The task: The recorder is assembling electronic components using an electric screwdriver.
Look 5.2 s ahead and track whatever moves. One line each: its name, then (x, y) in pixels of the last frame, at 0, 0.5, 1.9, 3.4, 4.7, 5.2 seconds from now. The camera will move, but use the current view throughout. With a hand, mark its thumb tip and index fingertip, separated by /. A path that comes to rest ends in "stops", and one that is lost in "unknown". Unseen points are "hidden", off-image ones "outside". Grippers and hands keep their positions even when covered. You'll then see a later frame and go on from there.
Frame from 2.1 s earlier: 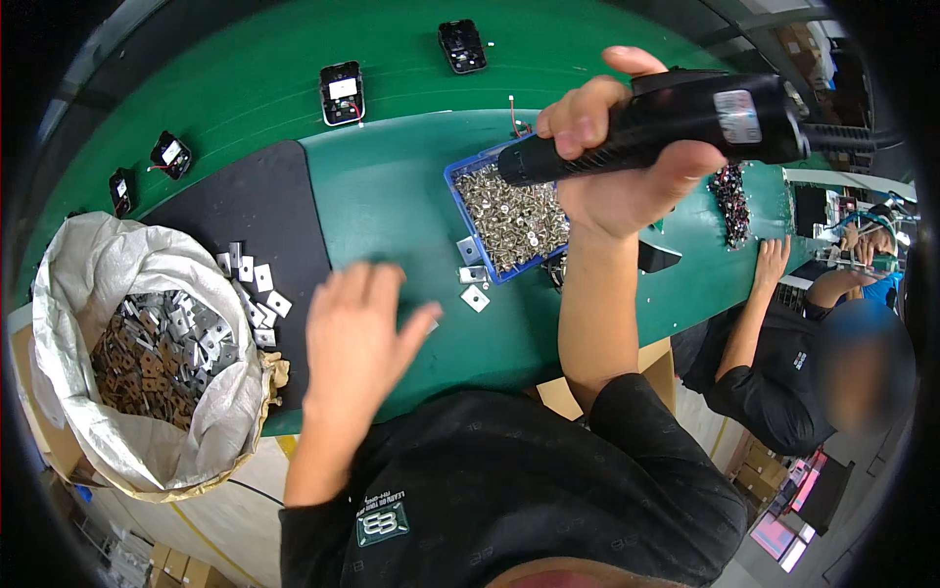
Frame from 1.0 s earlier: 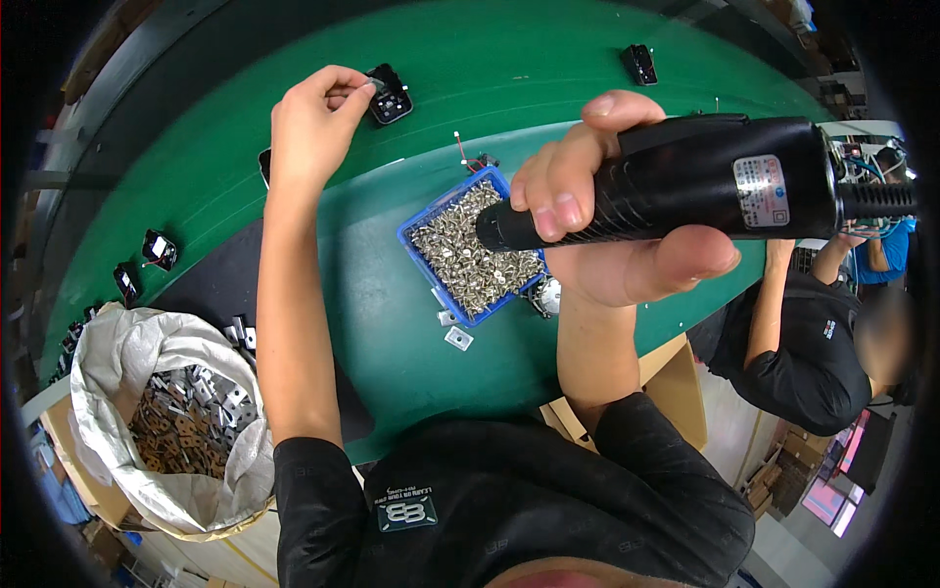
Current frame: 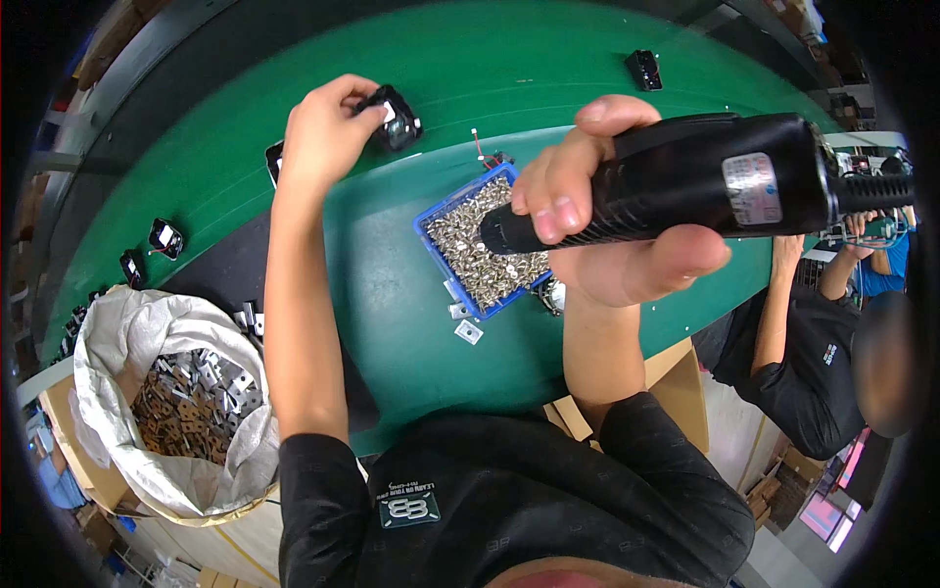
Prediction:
black electric screwdriver: (664, 184) (652, 227) (622, 241) (627, 313) (428, 296) (418, 325)
black plastic housing: (391, 118) (377, 298) (373, 312) hidden (357, 315) (355, 312)
small metal plate with hole: (386, 112) hidden (377, 308) hidden (363, 310) (361, 308)
left hand: (382, 116)/(371, 96) (391, 285)/(384, 259) (379, 301)/(381, 264) (444, 306)/(444, 291) (410, 333)/(389, 265) (410, 332)/(389, 260)
right hand: (751, 284)/(568, 93) (784, 341)/(655, 102) (791, 370)/(617, 105) (778, 449)/(752, 293) (425, 344)/(427, 225) (413, 373)/(417, 298)

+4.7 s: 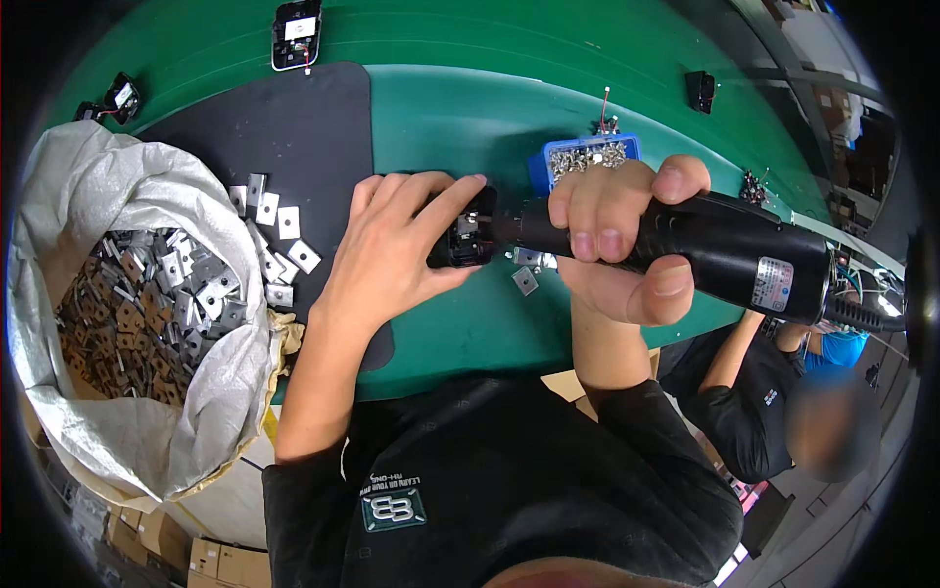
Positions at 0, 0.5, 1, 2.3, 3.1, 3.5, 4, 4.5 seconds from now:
black electric screwdriver: (668, 244) (647, 270) (714, 254) (790, 254) (791, 263) (789, 258) (786, 258) (826, 288)
black plastic housing: (460, 228) (462, 223) (465, 210) (365, 20) stops
small metal plate with hole: (467, 225) (470, 220) (465, 206) (364, 21) stops
small metal plate with hole: (529, 257) (529, 257) (529, 257) hidden hidden hidden (529, 264) (488, 217)
left hand: (463, 266)/(479, 183) (466, 265)/(477, 177) (465, 252)/(481, 165) (585, 221)/(588, 197) (587, 224)/(573, 210) (578, 224)/(567, 207) (521, 280)/(519, 253) (475, 231)/(467, 216)
right hand: (675, 294)/(664, 172) (622, 321)/(644, 240) (758, 327)/(770, 202) (830, 311)/(834, 217) (826, 327)/(838, 221) (824, 319)/(831, 206) (830, 319)/(837, 220) (840, 329)/(851, 235)

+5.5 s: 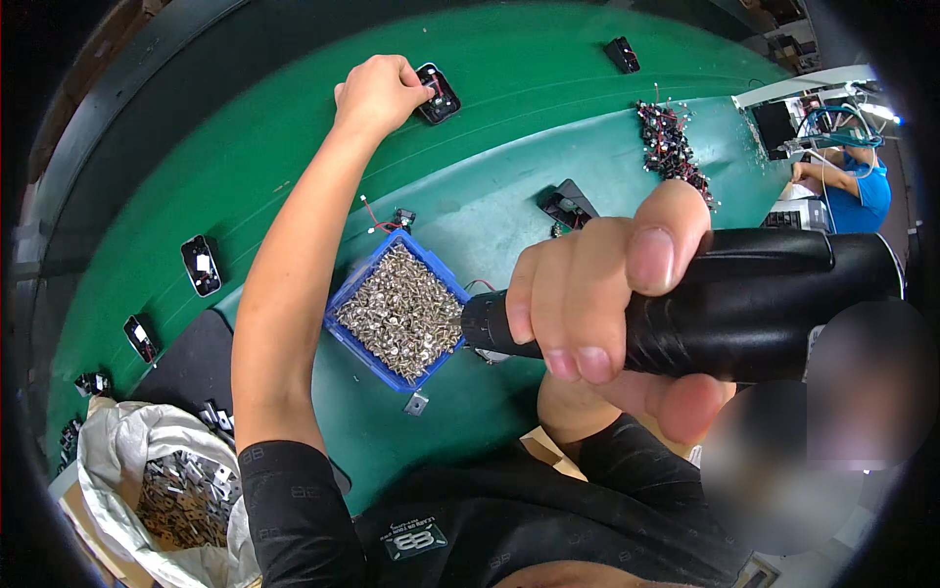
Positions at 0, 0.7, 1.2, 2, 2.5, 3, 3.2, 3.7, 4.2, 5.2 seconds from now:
black electric screwdriver: (683, 309) (592, 362) (325, 462) (285, 399) (276, 399) (285, 397) (361, 390) (456, 276) (463, 253) (545, 292)
black plastic housing: (435, 93) (261, 287) (289, 368) (304, 356) (311, 351) (306, 351) (320, 342) (316, 340) (278, 278) (188, 271)
small metal plate with hole: (429, 90) (268, 265) (301, 347) (316, 346) (321, 344) (316, 343) (318, 341) (309, 342) hidden hidden
left hand: (426, 93)/(409, 90) (262, 271)/(254, 264) (331, 385)/(277, 326) (324, 369)/(296, 333) (327, 370)/(299, 332) (326, 364)/(299, 328) (322, 364)/(295, 328) (333, 364)/(268, 312) (295, 303)/(283, 260) (211, 455)/(155, 451)
right hand: (712, 469)/(647, 237) (662, 481)/(591, 264) (402, 571)/(288, 466) (281, 438)/(266, 312) (272, 435)/(266, 329) (301, 439)/(274, 366) (476, 502)/(270, 327) (375, 293)/(380, 178) (471, 248)/(424, 139) (553, 298)/(488, 161)

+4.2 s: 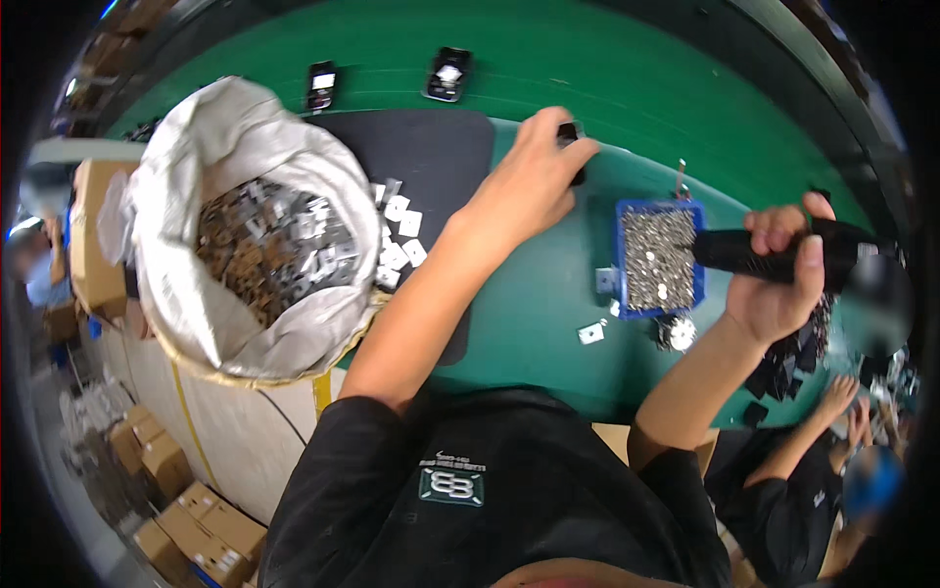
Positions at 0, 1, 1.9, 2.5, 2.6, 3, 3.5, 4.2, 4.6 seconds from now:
black electric screwdriver: (793, 253) (823, 298) (827, 300) (825, 304) (823, 308) (816, 294) (814, 296) (820, 324) (824, 335)
black plastic housing: (570, 153) (504, 76) stops
handful of metal plates: hidden hidden hidden hidden hidden hidden (279, 198) (306, 202) (578, 218)
left hand: (564, 182)/(593, 146) (324, 234)/(264, 184) (290, 207)/(250, 168) (277, 201)/(261, 159) (275, 204)/(264, 166) (301, 207)/(280, 180) (281, 192)/(272, 182) (321, 192)/(316, 184) (581, 253)/(587, 231)
right hand: (815, 253)/(808, 190) (835, 299)/(835, 228) (825, 295)/(825, 230) (833, 306)/(834, 238) (833, 303)/(834, 240) (839, 292)/(829, 229) (844, 298)/(836, 229) (870, 361)/(871, 271) (867, 382)/(871, 294)

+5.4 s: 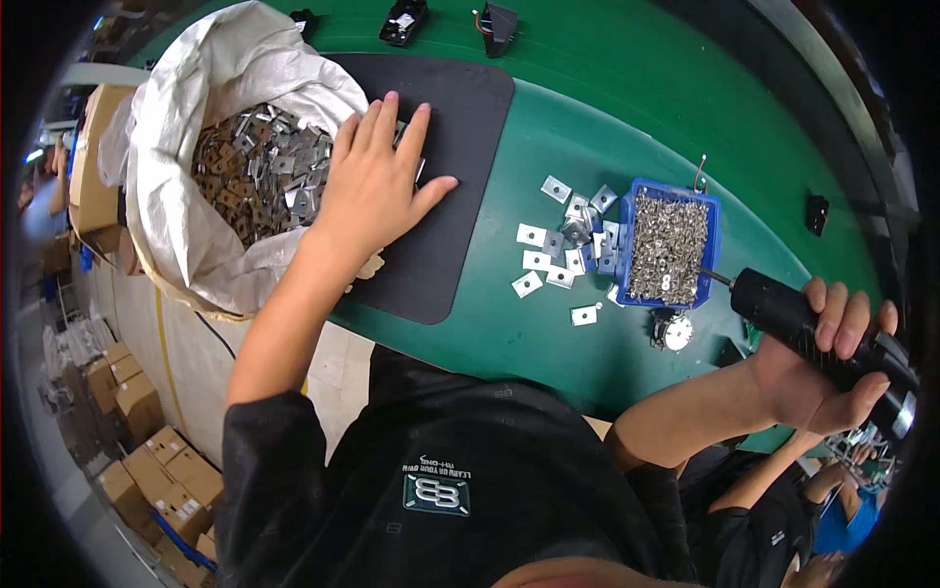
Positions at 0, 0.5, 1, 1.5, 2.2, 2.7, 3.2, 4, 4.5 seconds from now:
black electric screwdriver: (825, 341) (821, 339) (812, 334) (810, 332) (814, 322) (805, 325) (804, 320) (782, 278) (786, 285)
loose bunch of metal plates: (399, 154) (417, 209) (410, 185) (439, 190) (431, 204) (458, 214) (482, 218) (503, 208) (524, 235)
left hand: (444, 183)/(420, 115) (460, 249)/(440, 181) (470, 192)/(437, 135) (491, 198)/(477, 146) (367, 171)/(365, 162) (446, 270)/(432, 219) (472, 260)/(474, 217) (534, 259)/(526, 170) (498, 197)/(494, 143)
right hand: (869, 405)/(880, 312) (866, 414)/(881, 323) (862, 420)/(888, 332) (859, 427)/(899, 333) (867, 408)/(884, 296) (862, 415)/(882, 301) (863, 401)/(874, 286) (854, 348)/(846, 229) (856, 351)/(848, 233)

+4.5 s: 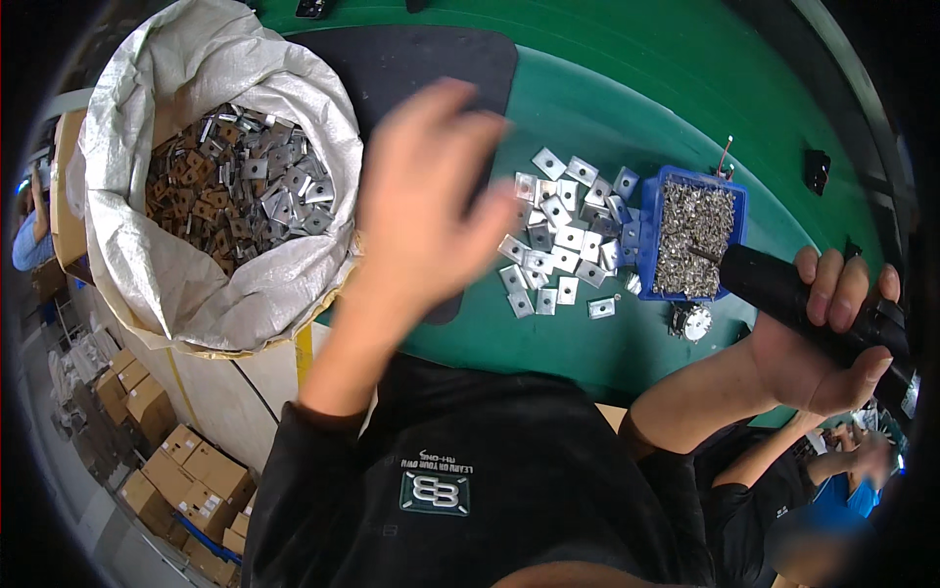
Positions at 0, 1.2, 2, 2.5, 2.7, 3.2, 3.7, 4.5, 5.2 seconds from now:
black electric screwdriver: (818, 309) (851, 344) (844, 357) (852, 404) (854, 419) (855, 382) (842, 353) (833, 343) (861, 394)
left hand: (504, 188)/(497, 125) (245, 124)/(213, 97) (262, 114)/(224, 96) (262, 112)/(228, 103) (251, 115)/(217, 116) (273, 136)/(253, 109) (281, 119)/(253, 96) (279, 127)/(264, 104) (249, 129)/(239, 108)
right hand: (874, 392)/(885, 267) (881, 432)/(911, 313) (880, 429)/(911, 322) unknown

